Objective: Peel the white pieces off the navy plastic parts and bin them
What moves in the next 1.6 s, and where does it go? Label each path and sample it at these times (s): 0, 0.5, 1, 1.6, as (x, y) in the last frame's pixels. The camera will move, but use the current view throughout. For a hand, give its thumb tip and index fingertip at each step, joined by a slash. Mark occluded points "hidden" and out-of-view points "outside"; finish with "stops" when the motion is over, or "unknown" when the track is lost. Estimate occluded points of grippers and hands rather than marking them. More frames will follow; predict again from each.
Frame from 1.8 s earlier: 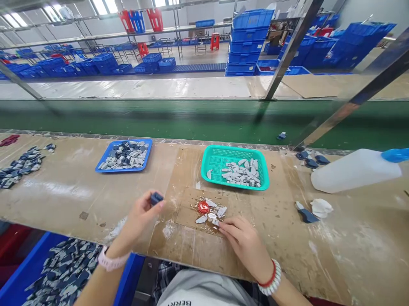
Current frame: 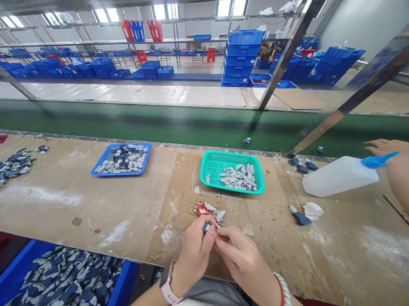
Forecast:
navy plastic part: (247, 141) (247, 141) (247, 141) (221, 125)
right hand: (221, 243)/(209, 241) (209, 180)/(207, 179) (204, 176)/(206, 174) (236, 208)/(230, 203)

